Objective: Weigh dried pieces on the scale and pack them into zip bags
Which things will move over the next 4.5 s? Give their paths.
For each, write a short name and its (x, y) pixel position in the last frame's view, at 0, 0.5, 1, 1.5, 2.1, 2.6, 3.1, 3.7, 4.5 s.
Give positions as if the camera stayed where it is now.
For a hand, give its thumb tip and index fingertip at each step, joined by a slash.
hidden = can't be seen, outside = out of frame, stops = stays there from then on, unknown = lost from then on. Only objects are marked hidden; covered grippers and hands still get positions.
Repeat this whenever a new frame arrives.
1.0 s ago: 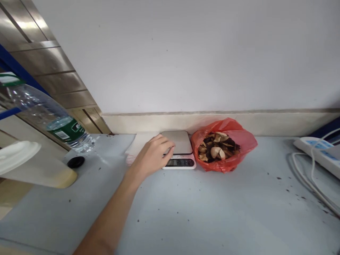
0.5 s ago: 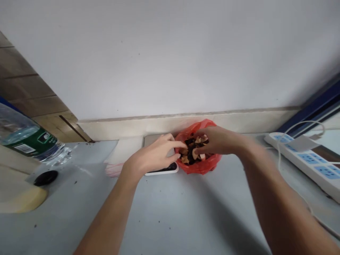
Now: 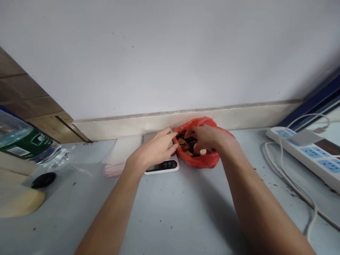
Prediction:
pale curled dried peel: hidden hidden hidden hidden (193, 142) (194, 140) (169, 128) (152, 146) (152, 146)
small tan dried peel: hidden hidden hidden hidden hidden hidden (176, 117) (156, 137) (164, 143)
left hand: (178, 143)/(180, 141) (159, 156)/(164, 144) (158, 155)/(163, 141) (154, 156)/(159, 141) (155, 156)/(160, 141) (152, 157)/(156, 142) (140, 149)/(144, 135) (140, 151)/(143, 138) (140, 150)/(142, 138)
right hand: (199, 152)/(189, 138) (196, 152)/(189, 140) (195, 144)/(193, 142) unknown

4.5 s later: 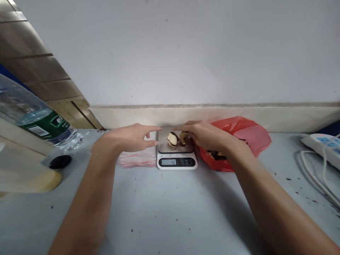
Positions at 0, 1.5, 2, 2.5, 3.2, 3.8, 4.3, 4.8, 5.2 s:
left hand: (158, 142)/(158, 129) (149, 146)/(150, 130) (154, 143)/(155, 129) (154, 142)/(155, 130) (154, 143)/(156, 130) (155, 143)/(155, 130) (156, 144)/(156, 130) stops

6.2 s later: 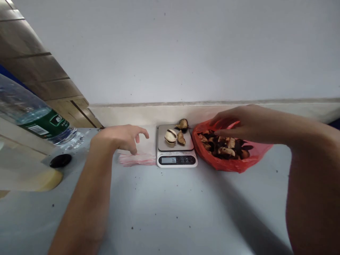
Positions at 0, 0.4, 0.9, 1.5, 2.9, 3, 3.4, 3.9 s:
small tan dried peel: (181, 138) (181, 138) (181, 138) (181, 138) (171, 125) (169, 125) hidden hidden
dark brown dried peel: (182, 125) (182, 125) (182, 125) (182, 125) (175, 118) (172, 117) (165, 115) (138, 104)
clear zip bag: (139, 147) (139, 147) (158, 122) (161, 118) (163, 128) (162, 128) (159, 122) (133, 107)
left hand: (132, 154)/(146, 139) (130, 137)/(143, 132) (155, 116)/(157, 108) (170, 143)/(165, 109) (180, 149)/(172, 126) (178, 149)/(173, 126) (178, 137)/(173, 117) (149, 93)/(148, 83)
right hand: (217, 132)/(210, 133) (200, 117)/(190, 117) (163, 124)/(174, 137) (171, 110)/(177, 112) (174, 133)/(166, 115) (173, 132)/(165, 115) (169, 125)/(167, 117) (171, 132)/(162, 124)

